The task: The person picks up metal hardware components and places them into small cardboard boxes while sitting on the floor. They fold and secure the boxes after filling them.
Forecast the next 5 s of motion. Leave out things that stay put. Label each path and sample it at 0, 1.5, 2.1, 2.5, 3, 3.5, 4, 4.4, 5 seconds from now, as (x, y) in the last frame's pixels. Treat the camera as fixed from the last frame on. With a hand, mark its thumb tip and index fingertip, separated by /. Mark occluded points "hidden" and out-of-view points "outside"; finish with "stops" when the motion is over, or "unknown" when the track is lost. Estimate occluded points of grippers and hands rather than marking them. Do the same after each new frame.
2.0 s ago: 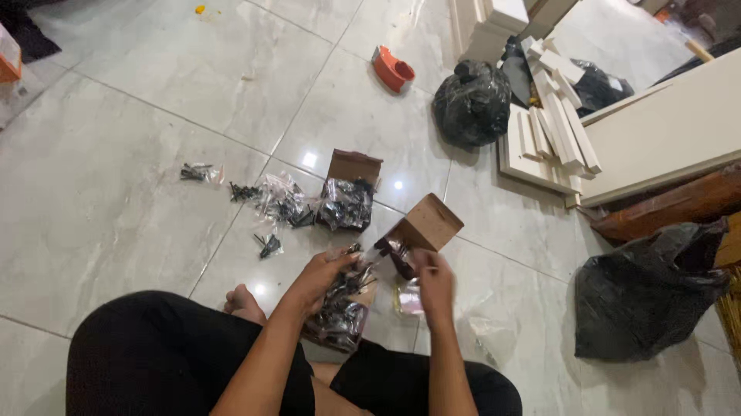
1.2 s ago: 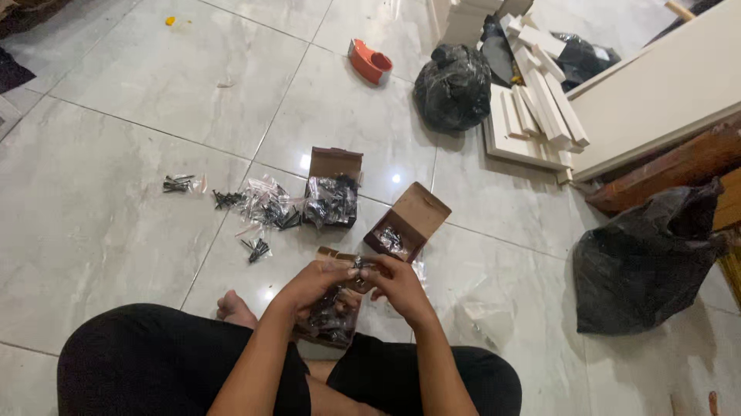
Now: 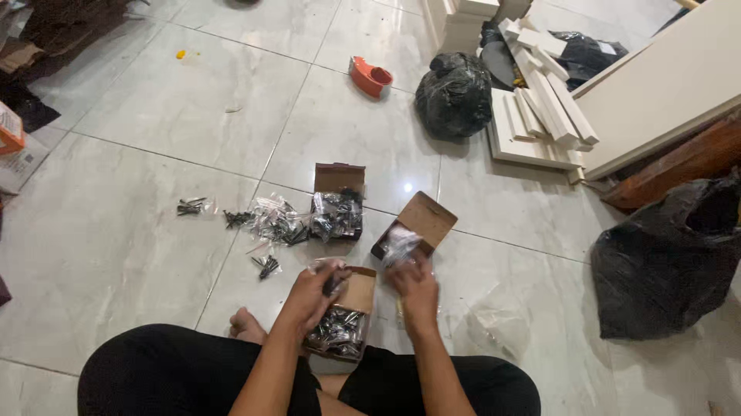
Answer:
small clear bag of black screws: hidden hidden hidden hidden (311, 242) (313, 250) (359, 265) (367, 279) (417, 260)
left hand: (337, 263)/(340, 261) (276, 264)/(271, 258) (310, 243)/(313, 243) (308, 251)/(310, 250) (324, 240)/(327, 243) (323, 260)/(316, 248) (354, 266)/(350, 253) (363, 285)/(372, 266) (296, 231)/(282, 204)
right hand: (392, 263)/(409, 254) (429, 263)/(433, 262) (398, 258)/(399, 254) (421, 264)/(424, 259) (375, 268)/(376, 259) (374, 272)/(378, 263) (374, 263)/(373, 254) (382, 267)/(379, 265) (408, 261)/(418, 248)

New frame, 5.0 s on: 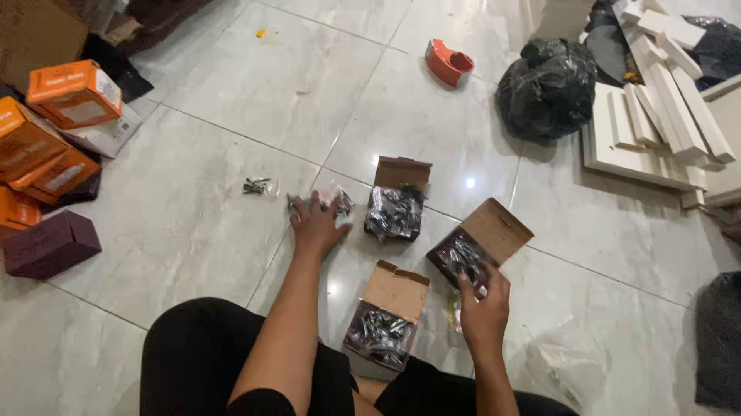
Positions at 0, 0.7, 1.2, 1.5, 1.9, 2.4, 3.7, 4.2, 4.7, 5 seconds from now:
bunch of bagged black screws: (321, 205) (334, 252) (366, 277) (370, 275) (386, 278) (389, 298) (473, 263) hidden hidden hidden
small clear bag of black screws: hidden hidden hidden hidden (337, 250) (337, 250) (348, 251) stops
left hand: (348, 223)/(337, 194) (334, 238)/(332, 241) (366, 248)/(365, 256) (375, 251)/(370, 256) (386, 270)/(385, 260) (397, 281)/(401, 259) (356, 262)/(352, 242) (353, 266)/(351, 246) stops
right hand: (465, 277)/(477, 263) (391, 291)/(388, 279) (396, 274)/(390, 270) (454, 270)/(450, 269) (406, 281)/(404, 273) (405, 285)/(403, 276) (480, 274)/(483, 267) (450, 271)/(449, 249) (456, 274)/(458, 259) (453, 271)/(456, 246)

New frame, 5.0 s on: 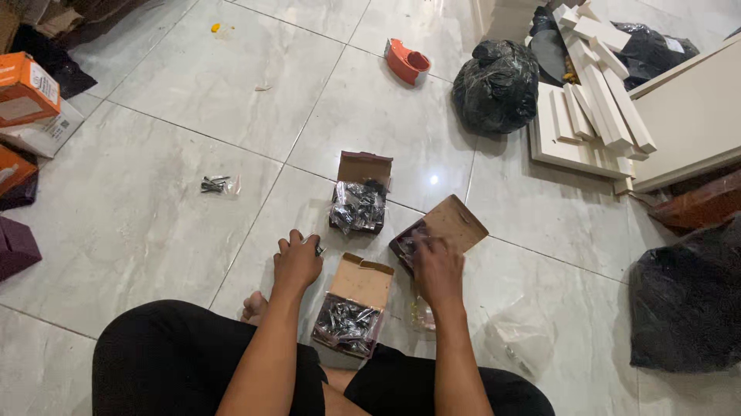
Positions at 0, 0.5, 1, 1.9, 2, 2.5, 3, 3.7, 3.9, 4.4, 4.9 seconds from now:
small open cardboard box: (438, 236) (444, 245) (444, 246) (452, 238) (453, 237) (451, 243) (451, 244) (446, 242) (444, 241) (448, 242) (437, 243)
small clear bag of black screws: (218, 185) (218, 185) (218, 185) (234, 184) (240, 184) (382, 252) hidden hidden hidden hidden hidden
small clear bag of black screws: (316, 248) (316, 261) (364, 251) hidden hidden hidden hidden hidden hidden hidden hidden
left hand: (319, 260)/(316, 241) (315, 260)/(310, 252) (356, 253)/(359, 248) (227, 196)/(227, 185) (238, 199)/(237, 191) (371, 260)/(370, 260) (356, 275)/(351, 267) (350, 265)/(348, 259) (354, 260)/(351, 256) (350, 256)/(347, 254) (352, 252)/(349, 251)
right hand: (417, 257)/(418, 233) (428, 261)/(440, 258) (368, 263)/(374, 243) (405, 251)/(416, 238) (403, 252)/(414, 239) (386, 256)/(385, 238) (424, 246)/(435, 239) (431, 276)/(426, 262) (402, 246)/(405, 238) (368, 203)/(364, 190) (454, 228)/(456, 220)

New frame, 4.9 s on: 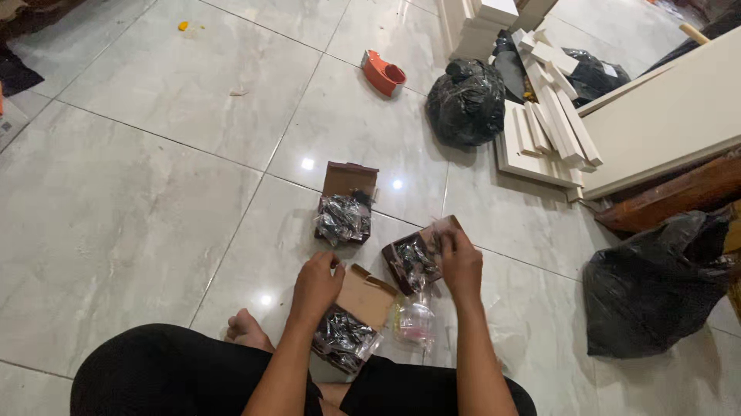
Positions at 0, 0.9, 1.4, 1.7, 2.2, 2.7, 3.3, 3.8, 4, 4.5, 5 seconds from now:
small clear bag of black screws: hidden hidden hidden hidden hidden (342, 205) (430, 214) (417, 262) hidden hidden hidden
left hand: (342, 265)/(337, 264) (338, 266)/(334, 265) (341, 274)/(332, 274) (360, 322)/(347, 327) (351, 298)/(345, 297) (325, 256)/(325, 257) (329, 242)/(317, 231) (335, 247)/(323, 239) (333, 248)/(324, 242) (329, 247)/(323, 244) (329, 250)/(327, 249)
right hand: (440, 239)/(441, 231) (371, 211)/(371, 189) (401, 206)/(398, 201) (409, 265)/(409, 249) (393, 256)/(407, 244) (335, 216)/(339, 192) (426, 223)/(428, 209) (429, 285)/(417, 275) (441, 271)/(435, 257) (413, 262)/(414, 234) (414, 281)/(413, 263)

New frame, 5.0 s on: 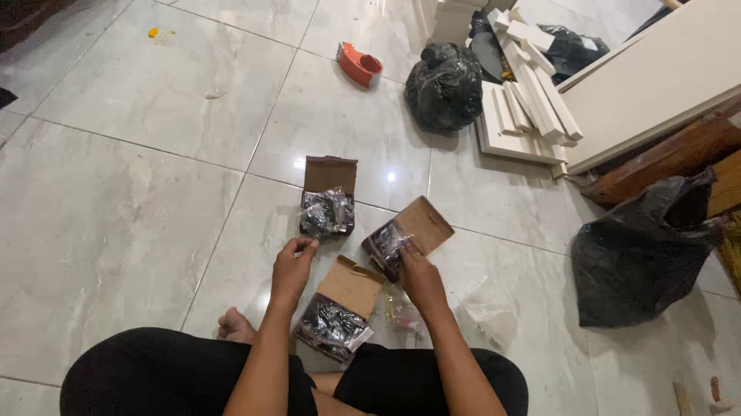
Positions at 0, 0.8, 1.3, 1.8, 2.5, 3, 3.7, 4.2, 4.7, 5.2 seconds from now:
left hand: (314, 243)/(313, 243) (311, 247)/(311, 249) (311, 246)/(311, 249) (310, 246)/(309, 248) (313, 241)/(307, 231) (294, 227)/(309, 233) (300, 235)/(311, 241) (305, 236)/(313, 242) stops
right hand: (402, 268)/(400, 250) (411, 257)/(413, 253) (413, 268)/(408, 264) (368, 265)/(389, 244) (341, 222)/(348, 210) (325, 225)/(327, 219) (381, 257)/(381, 247) (381, 250)/(390, 237) (322, 221)/(332, 206) (390, 215)/(393, 206)

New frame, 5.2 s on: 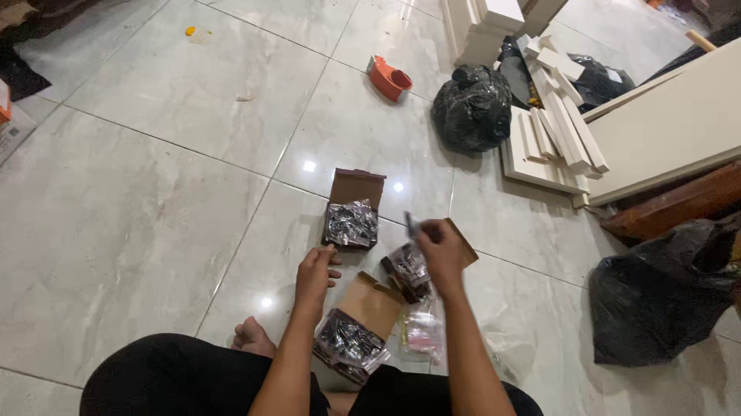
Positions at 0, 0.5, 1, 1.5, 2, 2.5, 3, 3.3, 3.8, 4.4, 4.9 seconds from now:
small open cardboard box: (357, 330) (357, 330) (357, 330) (361, 320) (361, 330) (361, 329) (359, 331) (359, 330) (362, 328) (358, 324) (352, 314)
left hand: (332, 247)/(337, 253) (337, 260)/(340, 265) (329, 304)/(327, 304) (325, 318)/(319, 313) (332, 325)/(336, 314) (342, 339)/(331, 323) (326, 325)/(324, 312) (355, 333)/(329, 326) (346, 342)/(355, 328) (349, 339)/(341, 322) (379, 365)/(371, 318)
right hand: (415, 234)/(419, 225) (429, 273)/(431, 257) (359, 326)/(361, 305) (341, 355)/(338, 347) (366, 239)/(371, 240) (363, 207)/(369, 213) (361, 334)/(362, 322) (365, 347)/(356, 333) (365, 352)/(371, 348) (365, 355)/(377, 355) (363, 240)/(371, 227)

